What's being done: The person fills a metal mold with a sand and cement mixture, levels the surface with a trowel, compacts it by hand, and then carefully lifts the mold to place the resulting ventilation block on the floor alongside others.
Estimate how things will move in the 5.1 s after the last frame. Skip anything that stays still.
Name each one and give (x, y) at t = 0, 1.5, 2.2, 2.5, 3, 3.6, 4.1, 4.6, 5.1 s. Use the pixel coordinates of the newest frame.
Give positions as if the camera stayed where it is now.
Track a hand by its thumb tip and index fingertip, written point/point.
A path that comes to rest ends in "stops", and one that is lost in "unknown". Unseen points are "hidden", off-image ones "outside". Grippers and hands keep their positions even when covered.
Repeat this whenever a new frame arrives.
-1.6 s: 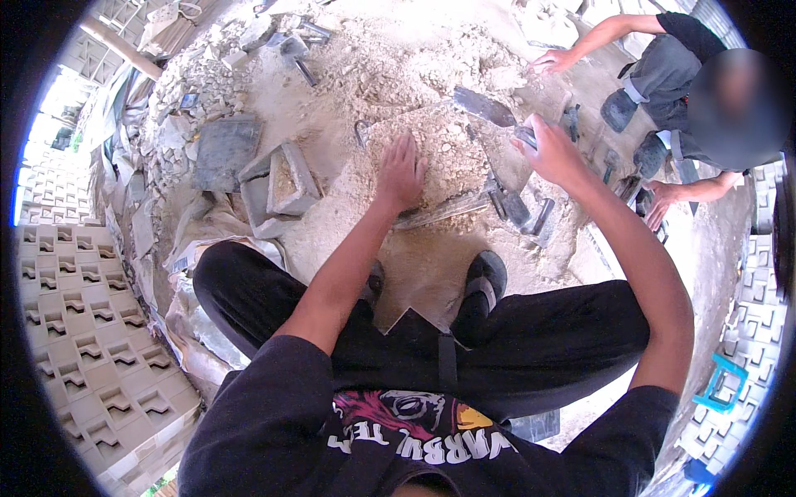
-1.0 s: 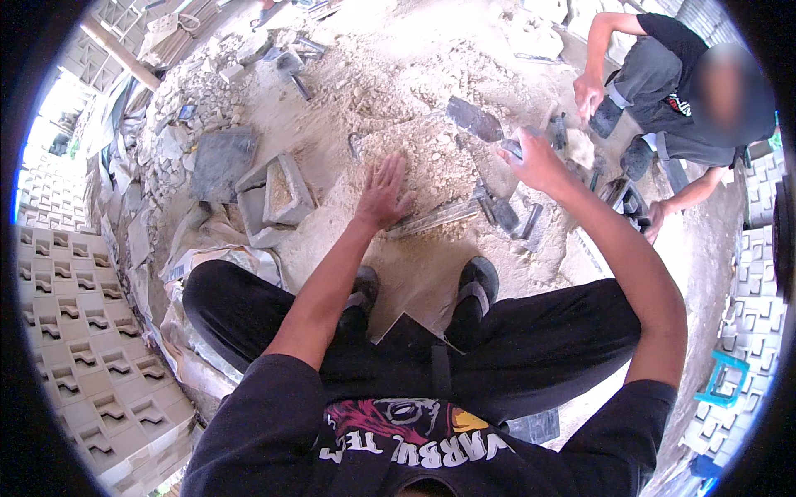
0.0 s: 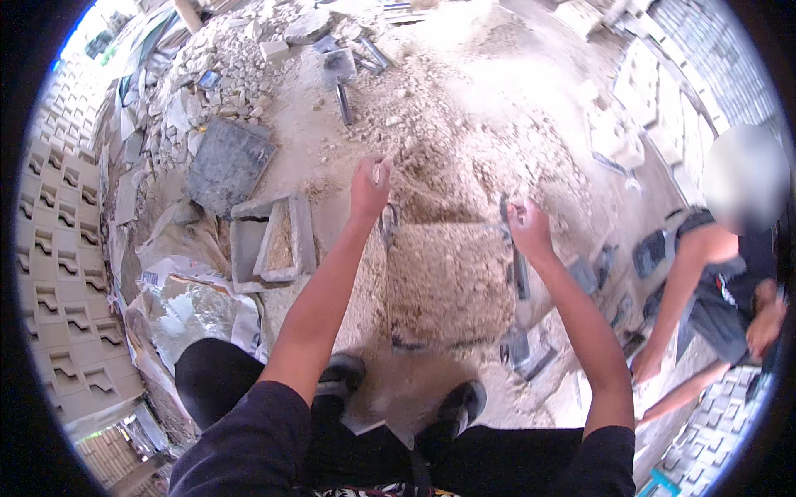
steel trowel: (517, 255) hidden hidden hidden hidden hidden hidden (525, 276) (525, 276)
metal hand tamper with pipe handle: (368, 53) (370, 30) (569, 252) (564, 287) (547, 253) (541, 223) (539, 242) (564, 279) (558, 318)
left hand: (390, 168)/(386, 160) (378, 169)/(363, 152) (414, 161)/(412, 158) (463, 225)/(450, 231) (460, 224)/(452, 227) (463, 227)/(453, 231) (469, 215)/(466, 197) (533, 202)/(521, 181) (531, 242)/(518, 214)
right hand: (511, 205)/(517, 206) (386, 6)/(388, 24) (623, 207)/(594, 242) (614, 264)/(581, 287) (568, 207)/(550, 230) (560, 178)/(548, 205) (563, 196)/(550, 226) (572, 252)/(562, 267) (574, 296)/(559, 312)

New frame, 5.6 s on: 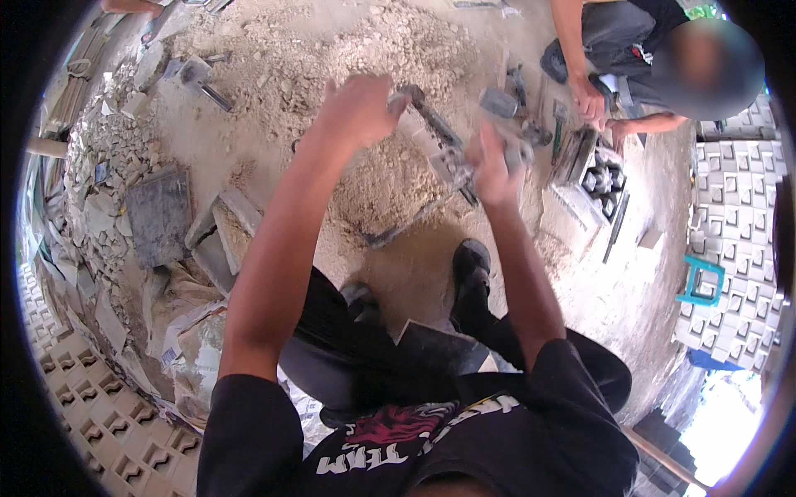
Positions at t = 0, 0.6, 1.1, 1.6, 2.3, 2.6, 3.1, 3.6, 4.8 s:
metal hand tamper with pipe handle: (480, 159) (464, 174) (467, 150) (532, 176) (463, 154) (465, 156) (465, 163) (455, 176) (413, 236)
left hand: (407, 98)/(386, 85) (404, 94)/(384, 82) (402, 98)/(389, 92) (436, 175)/(427, 143) (400, 34)/(416, 35) (418, 43)/(419, 41) (421, 33)/(422, 34) (411, 30)/(413, 33) (366, 25)/(366, 22)
right hand: (481, 122)/(479, 149) (479, 140)/(479, 170) (486, 105)/(490, 135) (571, 144)/(561, 175) (473, 112)/(469, 131) (470, 121)/(466, 145) (471, 125)/(468, 154) (462, 146)/(457, 164) (402, 216)/(402, 234)

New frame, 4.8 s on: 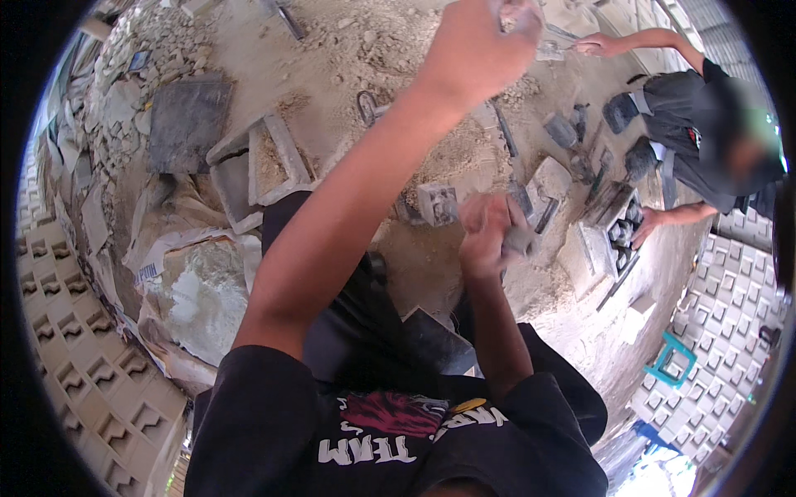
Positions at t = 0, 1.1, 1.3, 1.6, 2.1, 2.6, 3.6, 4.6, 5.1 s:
metal hand tamper with pipe handle: (473, 220) (444, 175) (444, 179) (442, 151) (436, 114) (443, 82) (492, 163) (497, 130) (498, 114)
left hand: (529, 12)/(522, 9) outside outside outside outside outside outside (515, 7)/(506, 3) outside/(504, 2)
right hand: (469, 197)/(461, 215) (431, 155)/(430, 177) (430, 151)/(432, 173) (429, 128)/(424, 149) (404, 94)/(401, 111) (419, 59)/(419, 79) (476, 135)/(474, 148) (459, 48)/(454, 44) (489, 93)/(485, 107)

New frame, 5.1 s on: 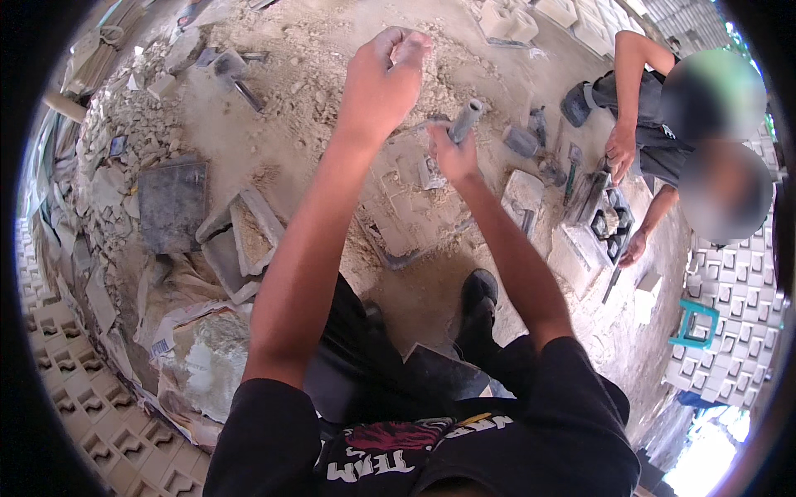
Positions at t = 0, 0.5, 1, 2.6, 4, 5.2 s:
metal hand tamper with pipe handle: (449, 147) (472, 165) (463, 166) (486, 171) stops
square dark metal plate: (172, 206) (172, 206) (172, 206) (172, 206) (172, 206) (239, 243)
left hand: (418, 39)/(420, 41) (459, 63)/(446, 61) (458, 72)/(444, 69) (409, 152)/(421, 153) (194, 298)/(209, 302) (220, 309)/(236, 311)
right hand: (436, 128)/(435, 144) (460, 152)/(460, 167) (447, 152)/(443, 162) (458, 155)/(404, 184) (195, 215)/(211, 201) (311, 203)/(348, 191)

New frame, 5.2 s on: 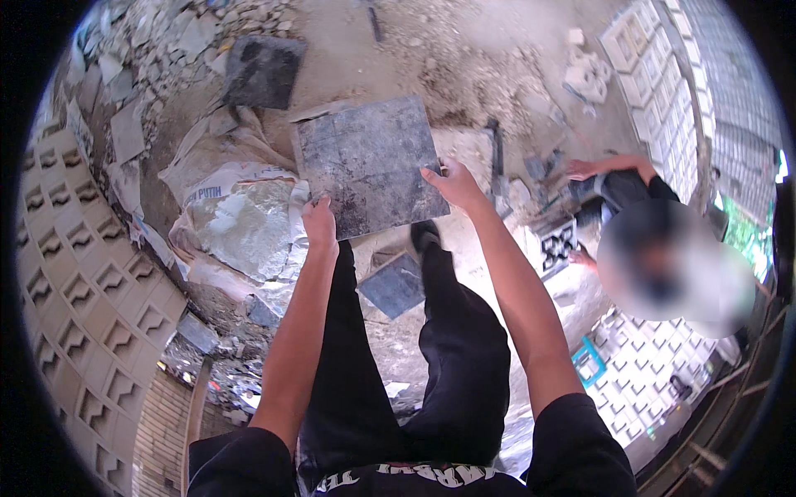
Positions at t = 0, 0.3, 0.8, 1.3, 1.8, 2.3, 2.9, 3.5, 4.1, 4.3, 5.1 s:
square dark metal plate: (369, 166) (433, 227) (446, 243) (450, 232) (450, 228) (451, 212) (460, 184) (453, 221) (458, 146) (465, 144) (456, 216)
left hand: (328, 193)/(329, 194) (395, 243)/(379, 249) (420, 257)/(408, 259) (425, 245)/(415, 247) (424, 241)/(415, 245) (425, 222)/(412, 226) (426, 195)/(410, 198) (424, 233)/(412, 235) (426, 148)/(405, 154) (429, 147)/(408, 150) (427, 232)/(417, 234)
right hand: (425, 171)/(436, 166) (472, 229)/(485, 233) (470, 244)/(478, 250) (473, 232)/(479, 239) (471, 229)/(478, 233) (474, 209)/(482, 216) (484, 185)/(491, 192) (476, 224)/(482, 230) (482, 140)/(491, 153) (491, 138)/(499, 151) (479, 216)/(486, 224)

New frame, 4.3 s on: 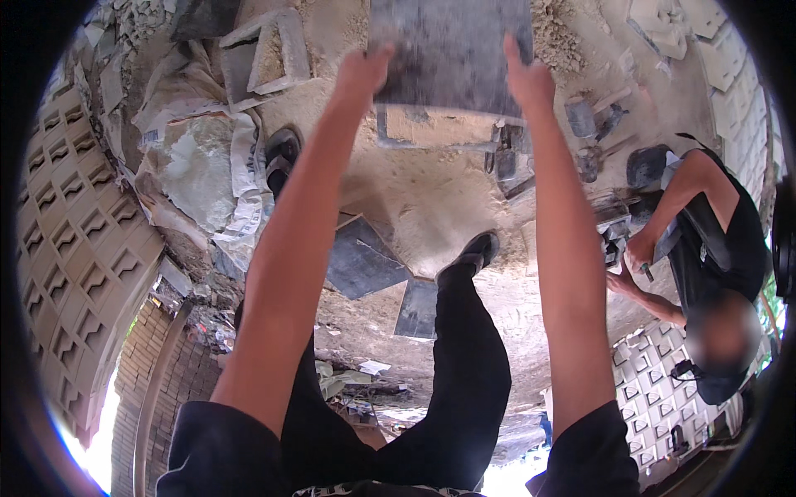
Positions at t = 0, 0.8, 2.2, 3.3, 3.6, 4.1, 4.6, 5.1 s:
square dark metal plate: (450, 47) (439, 169) (435, 165) (430, 163) (439, 55) (435, 201) (441, 44) (378, 125)
left hand: (388, 53)/(366, 63) (390, 188)/(380, 190) (382, 182)/(370, 185) (381, 175)/(366, 175) (383, 67)/(364, 80) (387, 213)/(376, 214) (385, 55)/(369, 69) (303, 134)/(307, 146)
right hand: (500, 41)/(522, 74) (480, 174)/(494, 189) (476, 166)/(490, 185) (476, 168)/(491, 179) (491, 52)/(507, 84) (479, 198)/(491, 210) (486, 44)/(515, 70) (442, 147)/(459, 161)

